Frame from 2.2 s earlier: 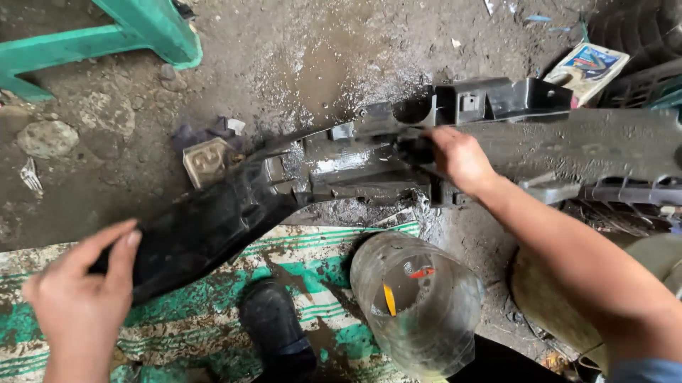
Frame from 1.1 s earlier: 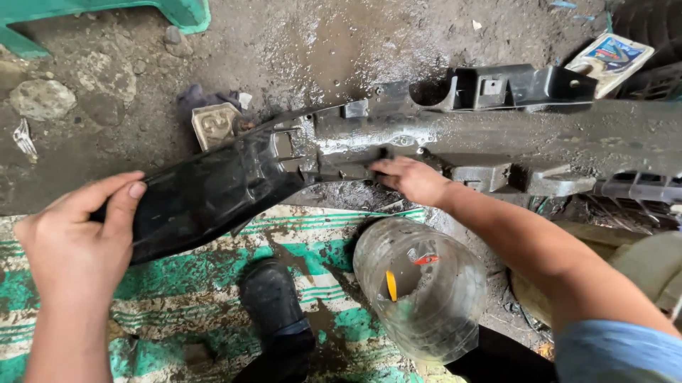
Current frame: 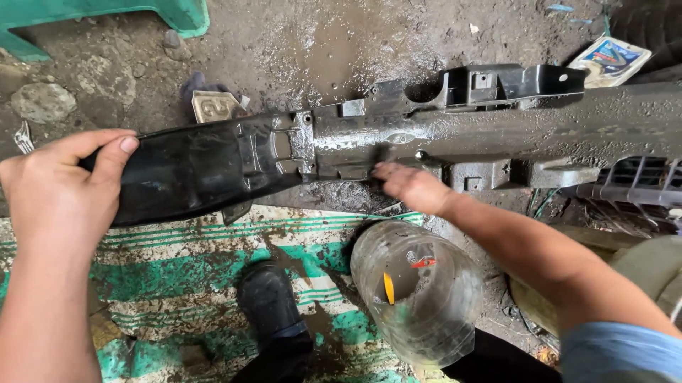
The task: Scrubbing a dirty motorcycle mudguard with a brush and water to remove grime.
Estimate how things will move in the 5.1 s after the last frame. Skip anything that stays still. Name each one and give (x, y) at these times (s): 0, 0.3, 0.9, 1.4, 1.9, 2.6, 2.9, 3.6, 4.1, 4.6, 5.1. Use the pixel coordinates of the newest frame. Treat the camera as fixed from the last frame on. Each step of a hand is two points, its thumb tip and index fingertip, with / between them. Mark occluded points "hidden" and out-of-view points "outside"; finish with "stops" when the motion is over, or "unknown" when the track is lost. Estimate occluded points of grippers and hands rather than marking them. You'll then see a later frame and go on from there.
long black plastic mudguard: (362, 141) (362, 141) (372, 136) (381, 142) (382, 148) (383, 149) (379, 159) (396, 171) (289, 189) (364, 223) (366, 226)
dark scrubbing rag: (380, 173) (397, 179) (435, 169) (490, 169) (472, 180) (368, 172) (447, 168) (340, 231) stops
clear plastic water container: (417, 289) (417, 289) (417, 289) (417, 289) (417, 289) (417, 289) (417, 289) (418, 288) (400, 221) (327, 22) (329, 47)
left hand: (124, 136)/(125, 133) (125, 137)/(124, 134) (123, 132)/(121, 128) (125, 131)/(125, 129) (118, 132)/(120, 129) (127, 191)/(130, 185) (135, 189)/(133, 182) (141, 184)/(141, 175) (164, 252)/(160, 236) (87, 328)/(95, 309) (88, 296)/(94, 288)
right hand: (393, 186)/(381, 186) (412, 197)/(399, 200) (451, 179)/(426, 164) (482, 172)/(473, 166) (465, 183)/(453, 171) (377, 189)/(361, 177) (454, 154)/(468, 146) (453, 267)/(464, 250) (498, 201)/(498, 218) (387, 58)/(372, 64) (377, 91)/(380, 106)

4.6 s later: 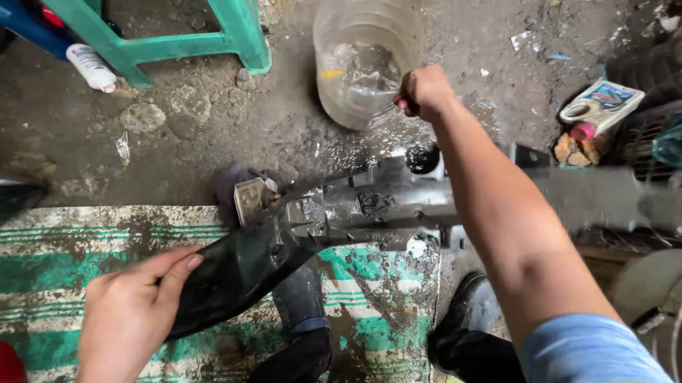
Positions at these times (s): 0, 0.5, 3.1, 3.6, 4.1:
long black plastic mudguard: (394, 202) (393, 214) (380, 207) stops
dark scrubbing rag: (374, 203) (374, 203) (417, 184) stops
clear plastic water container: (368, 62) (367, 83) stops
left hand: (187, 259)/(192, 249) (181, 245)/(183, 243) (195, 254)/(204, 239) (199, 249)/(207, 236) (193, 252)/(201, 238)
right hand: (411, 88)/(400, 92) (404, 111)/(406, 124) (407, 203)/(418, 208) (414, 184)/(408, 188) (422, 188)/(412, 188)

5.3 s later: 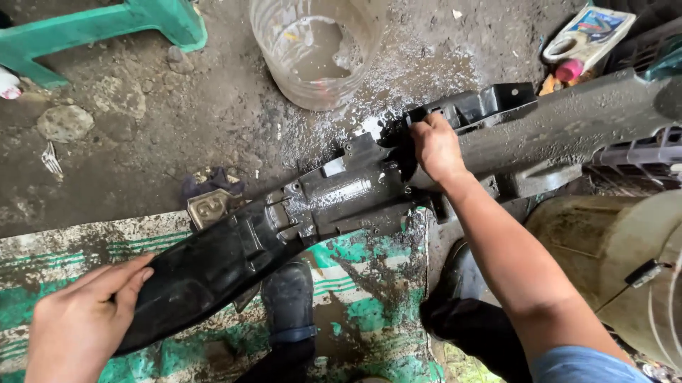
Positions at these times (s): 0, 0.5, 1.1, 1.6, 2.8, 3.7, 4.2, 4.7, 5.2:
long black plastic mudguard: (368, 188) (362, 193) (348, 195) (333, 193) (365, 190) (358, 187) (350, 188) (356, 191) (362, 184)
dark scrubbing rag: (410, 133) (402, 147) (367, 150) (362, 151) (437, 175) (312, 214) (347, 208) (389, 207) (371, 199)
left hand: (142, 274)/(148, 259) (141, 273)/(144, 259) (147, 266)/(152, 256) (149, 265)/(153, 254) (140, 269)/(139, 254) (144, 228)/(146, 221) (153, 224)/(154, 216) (147, 220)/(148, 213) (142, 208)/(143, 202)
right hand: (414, 129)/(415, 135) (410, 151)/(402, 142) (381, 152)/(374, 143) (359, 189)/(345, 158) (454, 164)/(437, 157) (324, 226)/(316, 220) (355, 218)/(352, 213) (406, 214)/(394, 212) (377, 204)/(371, 204)

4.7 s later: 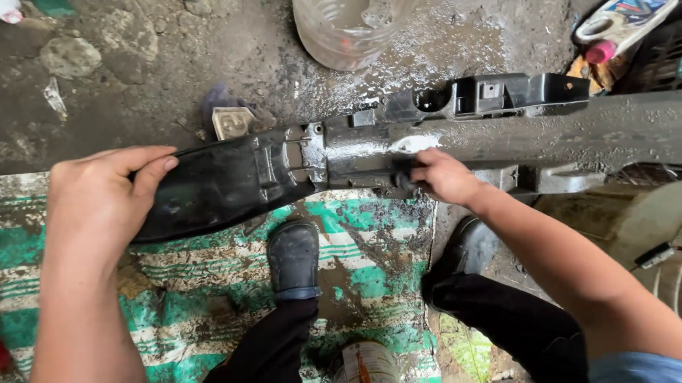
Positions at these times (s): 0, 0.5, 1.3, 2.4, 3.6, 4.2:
dark scrubbing rag: (406, 174) (388, 166) (394, 175) (377, 177) (449, 173) (471, 174)
left hand: (167, 159)/(168, 152) (162, 146)/(162, 141) (167, 145)/(164, 139) (167, 143)/(165, 138) (162, 136)/(163, 131) (157, 134)/(159, 130)
right hand: (423, 183)/(410, 181) (394, 170)/(387, 171) (410, 178)/(405, 161) (397, 187)/(377, 186) (474, 180)/(447, 165) (492, 156)/(490, 167)

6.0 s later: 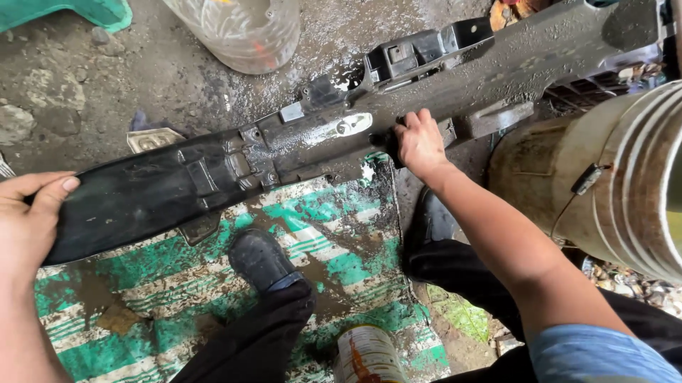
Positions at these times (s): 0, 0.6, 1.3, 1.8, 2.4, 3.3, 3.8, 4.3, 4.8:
long black plastic mudguard: (330, 135) (332, 138) (333, 133) (333, 133) (329, 146) (309, 160) (318, 150) (323, 147) (325, 140)
dark scrubbing rag: (394, 140) (409, 147) (402, 147) (398, 128) (349, 151) (467, 140) (345, 151) (397, 129) (387, 115)
left hand: (71, 177)/(75, 174) (75, 178)/(78, 174) (75, 180)/(79, 177) (82, 186)/(80, 180) (114, 263)/(110, 248) (81, 295)/(70, 281) (68, 288)/(69, 274) (71, 283)/(72, 268) (73, 275)/(70, 261)
right hand: (407, 143)/(398, 135) (427, 158)/(417, 139) (425, 156)/(411, 139) (418, 120)/(413, 114) (366, 154)/(362, 150) (480, 137)/(471, 126) (359, 157)/(359, 161) (413, 130)/(415, 129) (438, 121)/(439, 126)

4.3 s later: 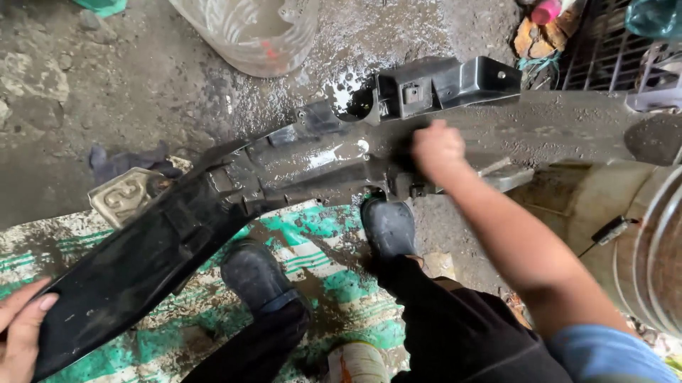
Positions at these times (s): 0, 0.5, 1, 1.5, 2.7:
long black plastic mudguard: (330, 160) (334, 153) (333, 158) (320, 151) (323, 136)
dark scrubbing rag: (410, 147) (401, 131) (457, 118) (355, 129) (367, 111)
left hand: (48, 300)/(50, 283) (51, 293)/(48, 277) (52, 293)/(50, 277) (32, 252)/(31, 235) (23, 226)/(17, 210)
right hand: (427, 149)/(429, 147) (456, 144)/(455, 148) (455, 133)/(454, 137) (373, 135)/(369, 137) (391, 97)/(393, 93)

